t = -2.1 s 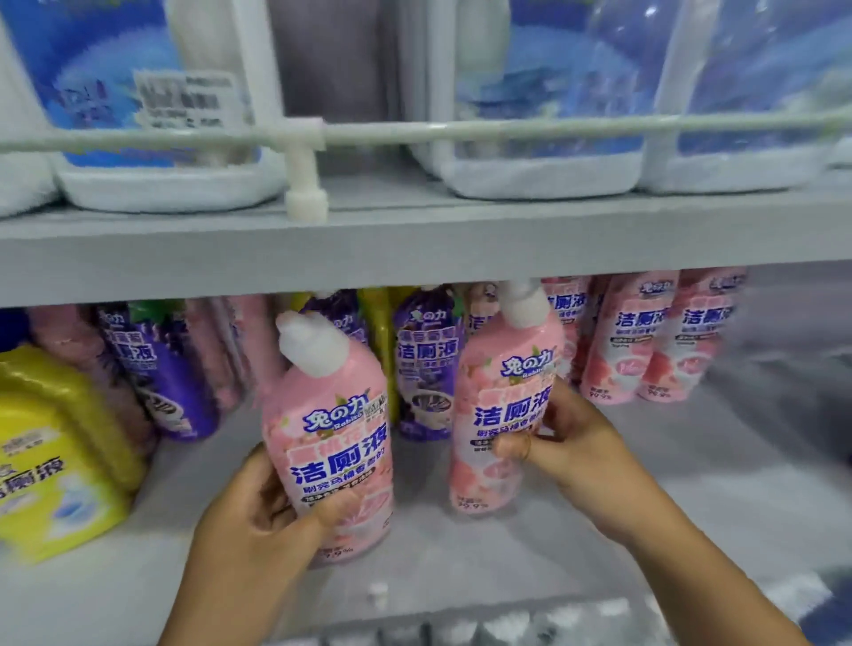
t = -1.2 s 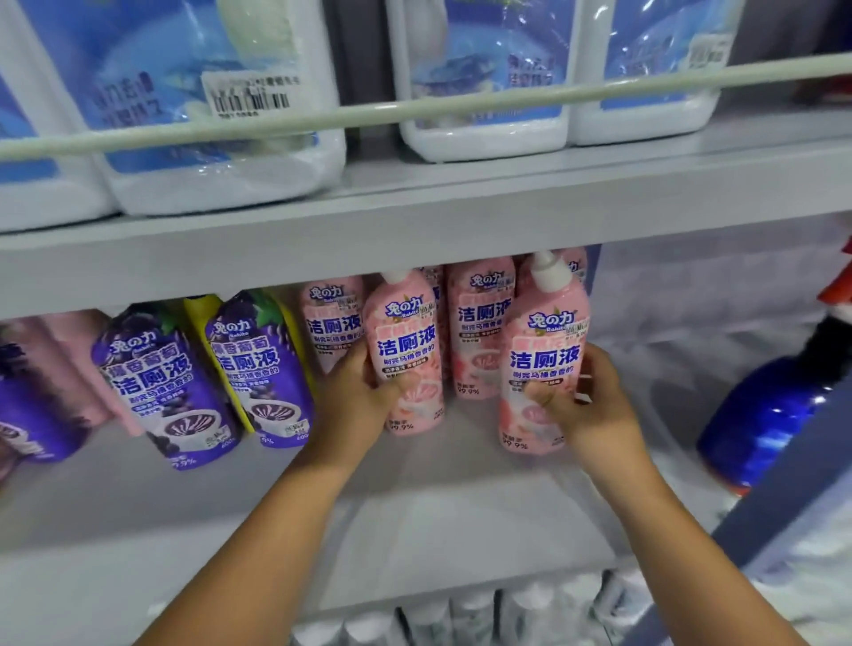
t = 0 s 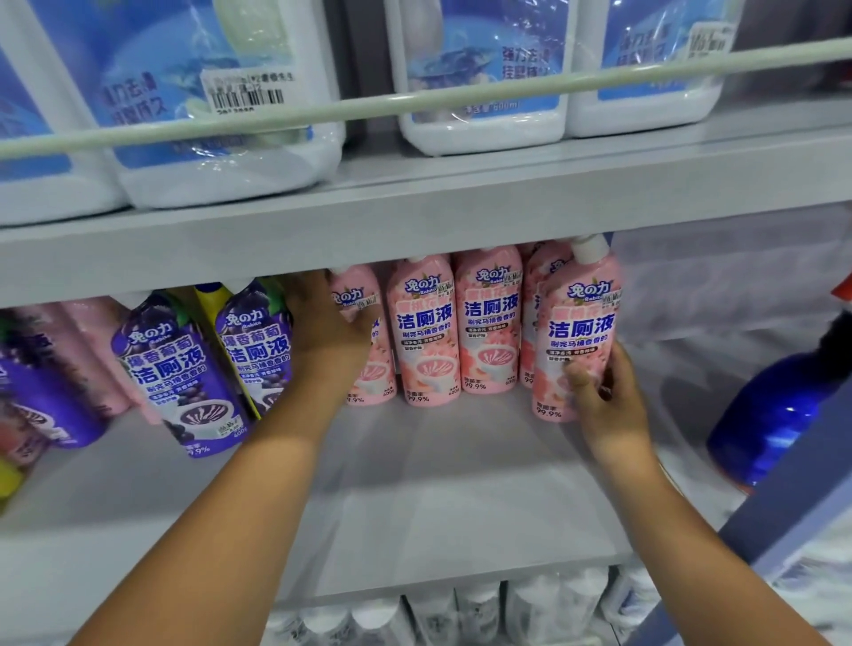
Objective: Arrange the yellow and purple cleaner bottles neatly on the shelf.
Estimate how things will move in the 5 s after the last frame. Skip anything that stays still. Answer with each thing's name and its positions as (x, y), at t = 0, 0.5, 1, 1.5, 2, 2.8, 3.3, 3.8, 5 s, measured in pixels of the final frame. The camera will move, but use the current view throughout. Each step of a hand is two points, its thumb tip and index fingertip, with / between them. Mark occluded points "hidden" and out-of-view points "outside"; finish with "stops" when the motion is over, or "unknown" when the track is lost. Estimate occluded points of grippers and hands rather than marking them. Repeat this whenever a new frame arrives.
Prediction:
pink cleaner bottle: (576, 333) (560, 329) (565, 325) (590, 298) stops
pink cleaner bottle: (362, 333) (389, 368) (431, 351) (435, 361) stops
purple grape cleaner bottle: (47, 386) (47, 386) (47, 386) (47, 386) (47, 386) (47, 386) (42, 354) outside (118, 400)
left hand: (373, 308)/(328, 270) (408, 349)/(368, 297) (444, 358)/(398, 288) (420, 416)/(367, 351) (93, 510)/(32, 488) outside outside outside unknown
right hand: (570, 366)/(585, 338) (563, 370)/(577, 336) (530, 383)/(581, 338) (540, 390)/(591, 352) (298, 465)/(287, 425) outside outside/(46, 361) outside (85, 414)/(126, 394)

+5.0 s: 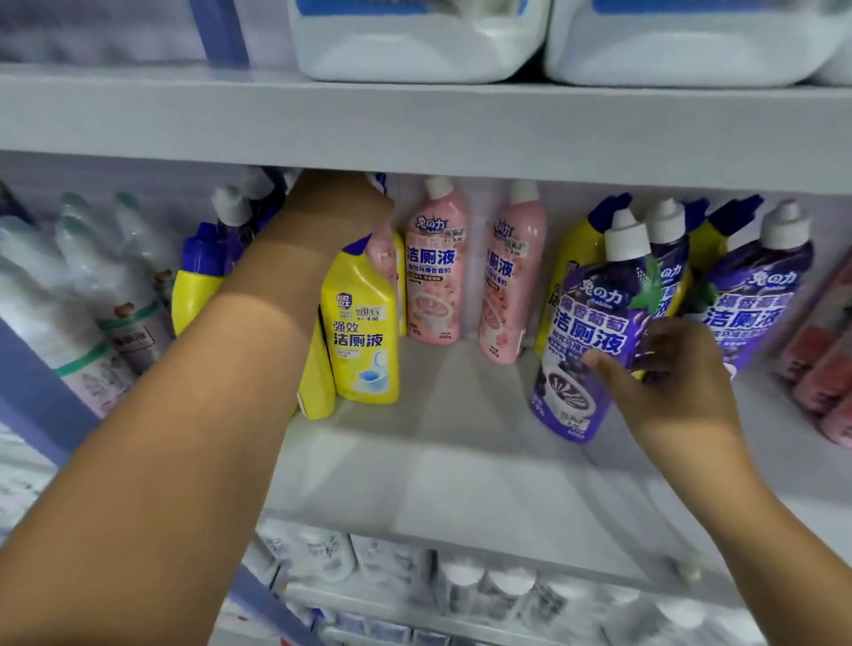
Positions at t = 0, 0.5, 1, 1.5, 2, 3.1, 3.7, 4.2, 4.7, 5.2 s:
pink cleaner bottle: hidden hidden (436, 316) (386, 361) (405, 351) outside outside outside outside outside
pink cleaner bottle: (511, 277) (507, 288) (494, 287) (538, 367) (540, 364) outside outside outside outside outside
purple grape cleaner bottle: (595, 340) (620, 319) stops
right hand: (586, 349)/(634, 337) (481, 228)/(524, 217) (481, 250)/(505, 230) (521, 340)/(550, 295) (520, 415)/(537, 375) outside outside outside outside outside

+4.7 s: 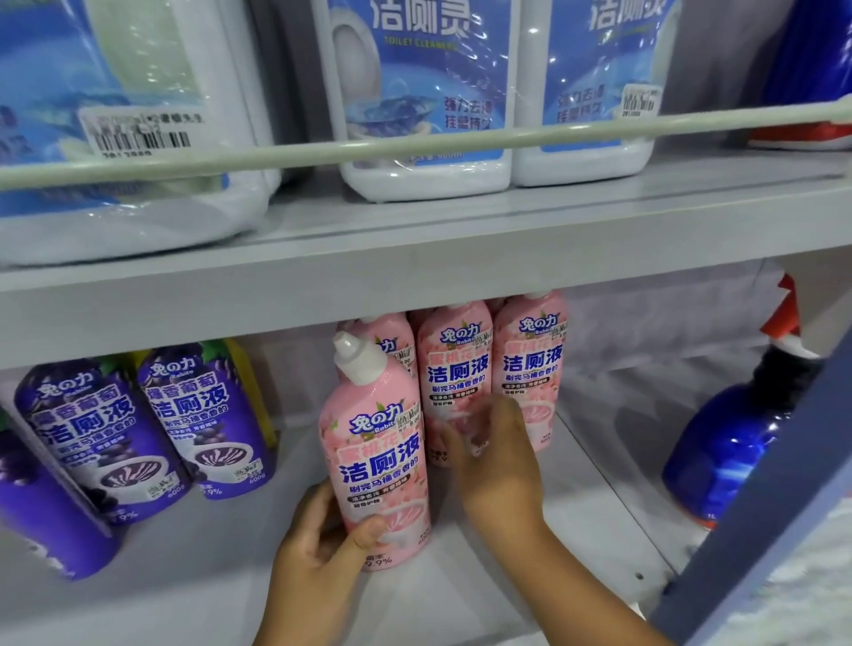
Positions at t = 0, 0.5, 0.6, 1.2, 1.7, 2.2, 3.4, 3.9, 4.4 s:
pink cleaner bottle: (391, 344) (391, 344) (391, 344) (382, 388) (384, 388) (384, 388) hidden hidden hidden
pink cleaner bottle: (377, 459) (496, 425) (528, 406) (545, 385) (549, 386) hidden hidden hidden hidden
yellow cleaner bottle with blue cap: outside outside outside outside outside outside outside (4, 416) outside
left hand: (389, 530)/(362, 484) (390, 457)/(367, 427) (378, 440)/(344, 413) (392, 437)/(365, 411) (380, 438)/(354, 411) (19, 562)/outside outside outside outside
right hand: (437, 425)/(467, 413) (505, 469)/(514, 414) (538, 448)/(546, 396) (517, 451)/(570, 383) (529, 456)/(577, 420) (168, 548)/(207, 472) outside outside/(69, 374) outside

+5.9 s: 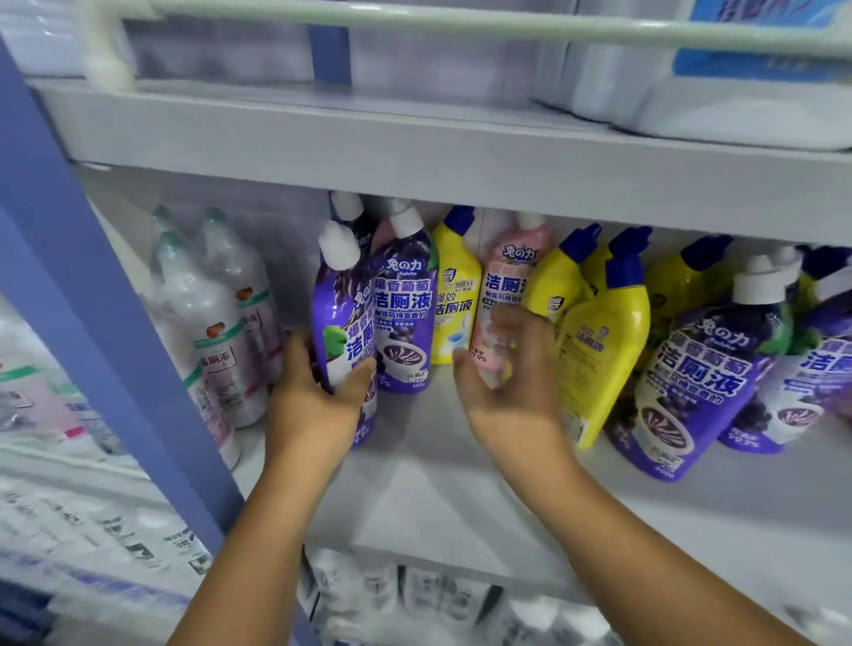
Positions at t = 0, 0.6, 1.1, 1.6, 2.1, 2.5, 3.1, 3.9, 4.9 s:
pink cleaner bottle: (385, 237) (385, 237) (385, 237) (407, 245) (399, 298) (356, 353) (358, 356) (404, 384) outside
pink cleaner bottle: (511, 286) (511, 286) (511, 286) (511, 286) (511, 286) (488, 296) (452, 311) (503, 392) outside
purple grape cleaner bottle: (345, 333) (384, 360) (575, 334) (559, 331) (559, 331) (559, 331) (559, 331) (559, 331) hidden
purple grape cleaner bottle: (403, 304) (543, 358) (676, 387) (652, 374) stops
left hand: (368, 362)/(335, 332) (393, 396)/(382, 374) (562, 373)/(541, 345) (419, 252)/(378, 227) (414, 288)/(389, 263) (389, 349)/(357, 298) (388, 356)/(346, 300) (433, 462)/(408, 411) outside
right hand: (456, 350)/(491, 312) (514, 364)/(540, 343) (623, 391)/(661, 372) (638, 419)/(683, 426) (457, 286)/(477, 258) unknown

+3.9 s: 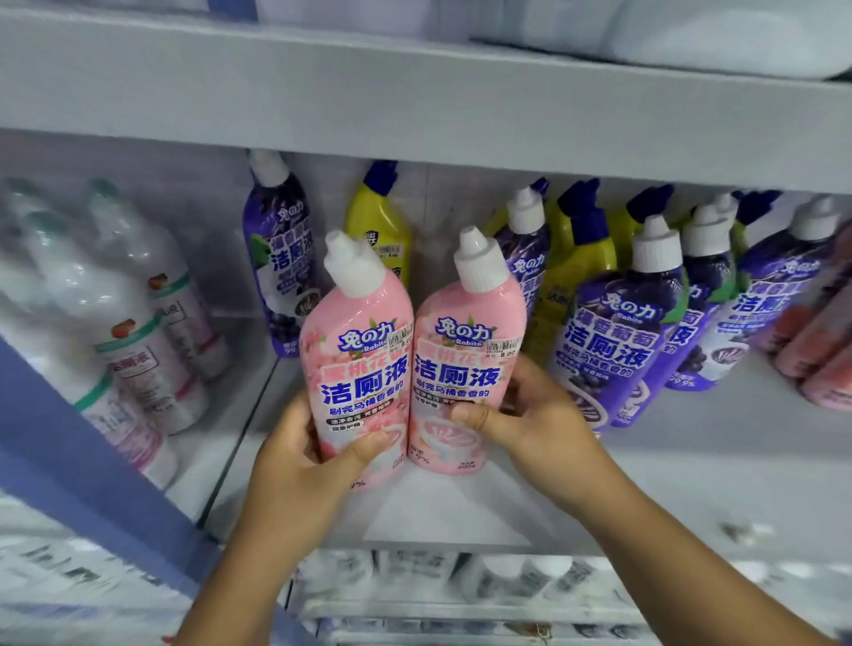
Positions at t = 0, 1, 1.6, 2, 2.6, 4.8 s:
pink cleaner bottle: (358, 370) outside outside outside outside outside
pink cleaner bottle: (463, 362) outside outside outside outside outside
left hand: (398, 446)/(366, 395) outside outside outside outside/(826, 333) outside
right hand: (451, 414)/(461, 365) outside outside outside outside outside

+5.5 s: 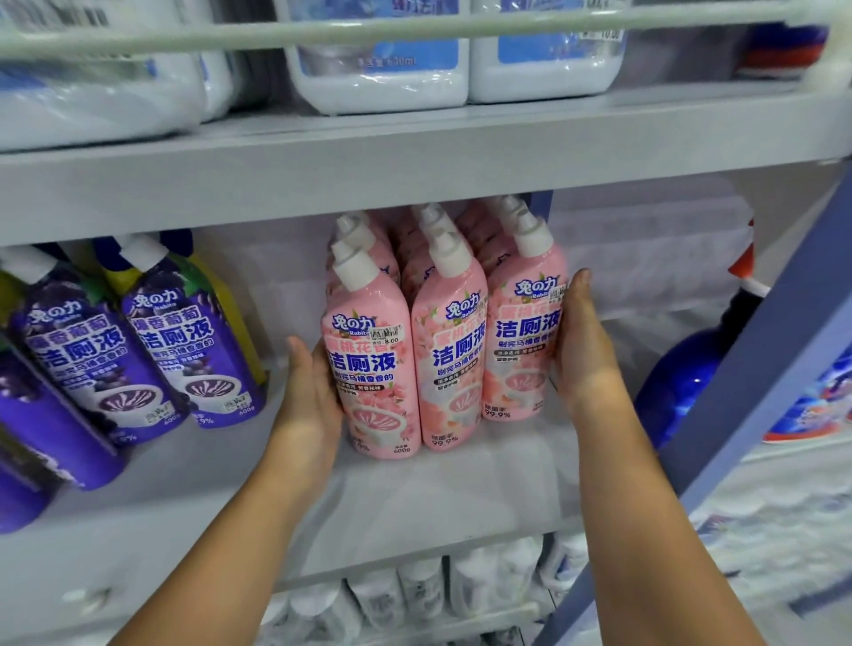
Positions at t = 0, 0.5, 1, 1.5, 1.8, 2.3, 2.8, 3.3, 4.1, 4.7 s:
pink cleaner bottle: (523, 326) (524, 325) (516, 368) (516, 368) (516, 368) (526, 327) (528, 323) (520, 323) hidden hidden
purple grape cleaner bottle: (19, 490) (19, 490) (19, 490) (19, 490) (19, 490) (19, 490) (19, 490) (19, 490) outside outside
purple grape cleaner bottle: (192, 340) (192, 340) (192, 340) (192, 340) (192, 340) (192, 340) (192, 340) (192, 340) (162, 351) (29, 426)
left hand: (301, 336)/(357, 318) (396, 401)/(355, 359) (382, 397)/(341, 355) (383, 395)/(342, 355) (392, 413)/(353, 377) (396, 411)/(355, 376) (388, 411)/(357, 380) (203, 421)/(173, 407) outside outside
right hand: (574, 266)/(518, 281) (502, 344)/(532, 306) (454, 261)/(444, 219) (436, 246)/(436, 249) (545, 304)/(589, 277) (504, 378)/(532, 334) (513, 375)/(542, 335) (368, 431)/(371, 403) (135, 373)/(187, 336) (31, 480)/(36, 426)

